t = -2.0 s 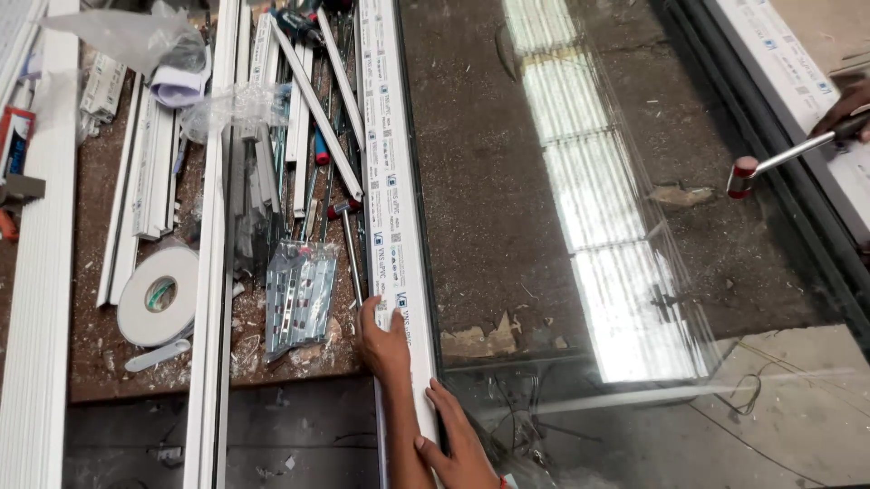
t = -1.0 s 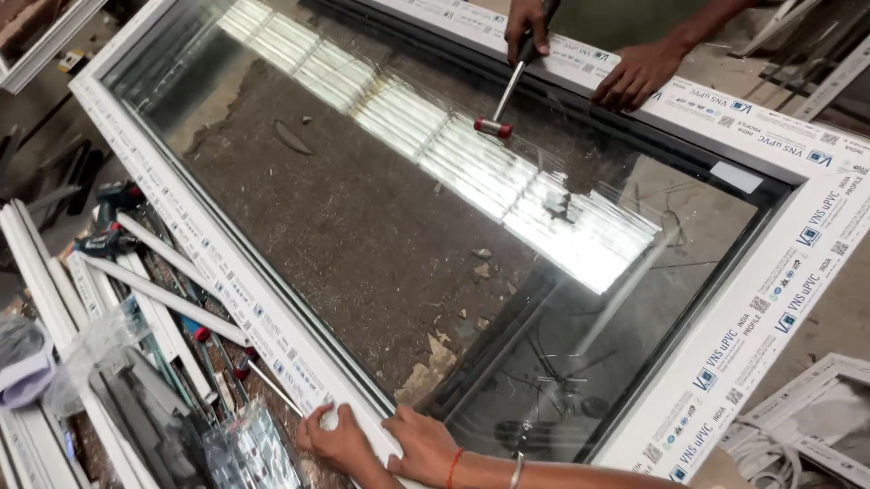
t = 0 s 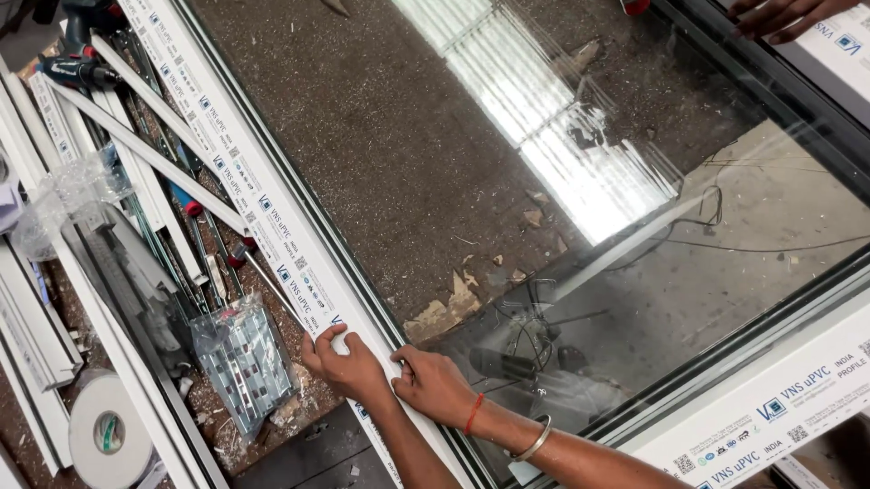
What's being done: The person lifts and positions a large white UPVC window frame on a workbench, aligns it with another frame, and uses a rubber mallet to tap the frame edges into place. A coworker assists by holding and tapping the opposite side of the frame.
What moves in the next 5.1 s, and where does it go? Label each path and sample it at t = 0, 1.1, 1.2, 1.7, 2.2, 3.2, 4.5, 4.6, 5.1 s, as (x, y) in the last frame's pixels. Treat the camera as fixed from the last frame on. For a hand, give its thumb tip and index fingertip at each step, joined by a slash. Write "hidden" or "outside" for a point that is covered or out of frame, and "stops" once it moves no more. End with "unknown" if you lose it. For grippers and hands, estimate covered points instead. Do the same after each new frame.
large white uPVC window frame with glass: (455, 88) (449, 85) (456, 90) (455, 104) (468, 109) stops

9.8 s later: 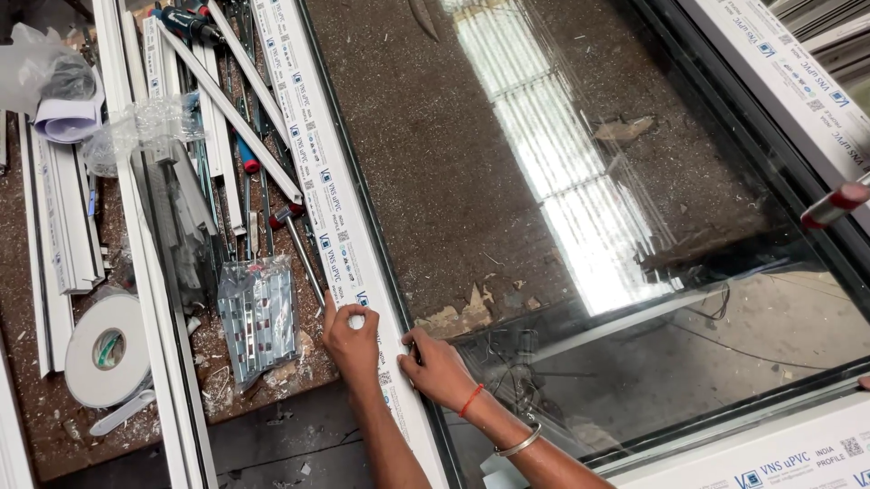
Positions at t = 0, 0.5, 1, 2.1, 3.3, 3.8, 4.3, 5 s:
left hand: (368, 312)/(365, 313) (365, 314)/(364, 317) (369, 305)/(363, 314) (355, 304)/(354, 312) (364, 295)/(356, 310) (362, 298)/(357, 316) (366, 300)/(362, 315) (373, 294)/(361, 303)

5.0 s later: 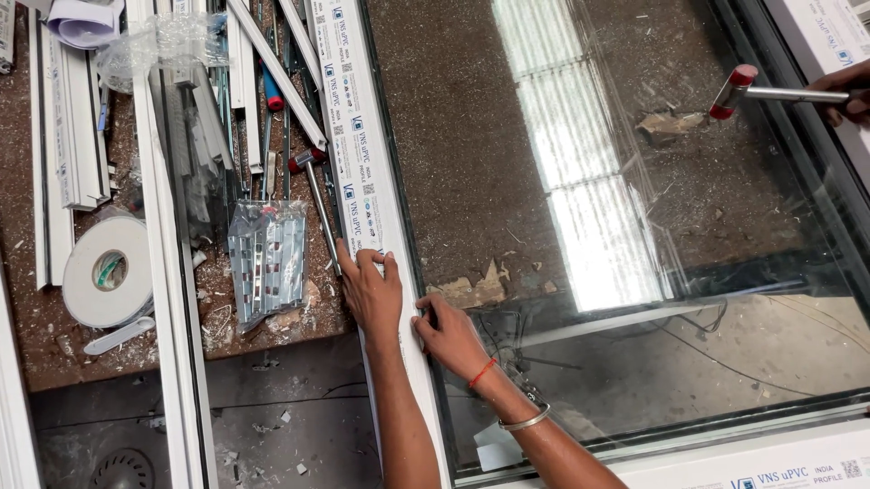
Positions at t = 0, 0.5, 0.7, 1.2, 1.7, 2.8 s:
large white uPVC window frame with glass: (591, 92) (599, 93) (594, 91) (593, 96) (583, 87) (572, 96)
left hand: (389, 255)/(376, 262) (383, 255)/(381, 258) (384, 256)/(382, 260) (386, 261)/(362, 236) (394, 265)/(384, 242) (371, 263)/(341, 251)

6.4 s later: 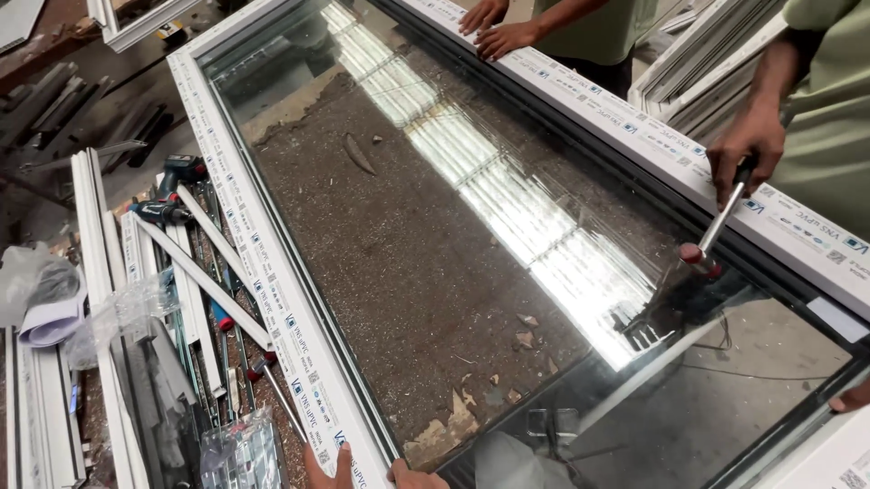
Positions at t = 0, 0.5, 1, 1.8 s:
large white uPVC window frame with glass: (442, 231) (418, 202) (416, 168) (445, 203)
right hand: (387, 482)/(400, 480) (748, 371)/(744, 381) (366, 442)/(380, 416) (366, 485)/(379, 464)

